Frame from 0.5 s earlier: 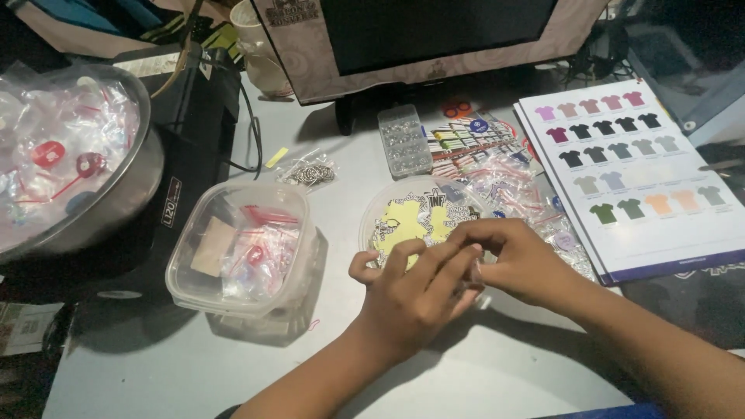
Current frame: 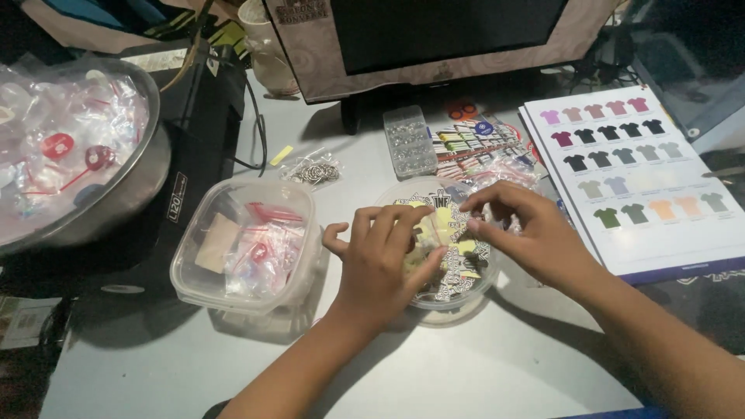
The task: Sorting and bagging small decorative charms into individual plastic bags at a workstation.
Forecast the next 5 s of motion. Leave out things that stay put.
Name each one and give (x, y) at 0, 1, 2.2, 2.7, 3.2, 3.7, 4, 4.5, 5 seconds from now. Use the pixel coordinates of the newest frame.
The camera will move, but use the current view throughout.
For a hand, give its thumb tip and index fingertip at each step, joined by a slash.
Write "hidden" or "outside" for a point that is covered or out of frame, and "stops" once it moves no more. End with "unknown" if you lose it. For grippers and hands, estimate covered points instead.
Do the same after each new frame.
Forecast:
small clear zip bag with maroon charm: (433, 230) (436, 248) (464, 260) (483, 260) (462, 255) (454, 261) (455, 254) (458, 251) (461, 248)
left hand: (442, 252)/(431, 208) (447, 261)/(449, 220) (458, 269)/(466, 242) (477, 272)/(484, 256) (447, 255)/(454, 241) (439, 254)/(437, 248) (443, 249)/(444, 236) (439, 252)/(445, 228) (448, 264)/(439, 229)
right hand: (469, 232)/(464, 210) (457, 239)/(457, 227) (465, 253)/(461, 245) (469, 261)/(467, 261) (456, 255)/(472, 249) (454, 267)/(455, 243) (459, 257)/(463, 253) (460, 251)/(458, 242) (459, 254)/(463, 241)

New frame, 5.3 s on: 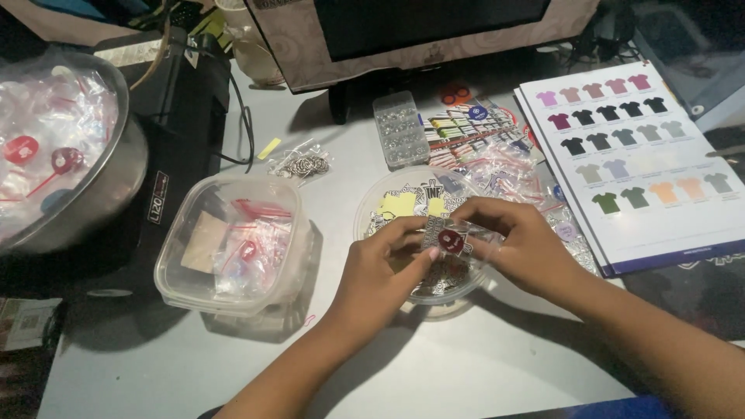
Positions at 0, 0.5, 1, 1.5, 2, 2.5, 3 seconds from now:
small clear zip bag with maroon charm: (454, 240) (455, 252) (443, 237) (463, 243) (417, 228) (417, 232) (432, 239)
left hand: (436, 256)/(427, 222) (437, 248)/(445, 236) (417, 231)/(422, 228) (468, 272)/(458, 219) (429, 243)/(419, 203) (423, 243)/(417, 205) (443, 252)/(435, 217)
right hand: (449, 244)/(450, 226) (444, 260)/(455, 242) (453, 242)/(452, 238) (447, 249)/(447, 235) (452, 226)/(446, 206) (448, 238)/(455, 226) (451, 236)/(454, 211)

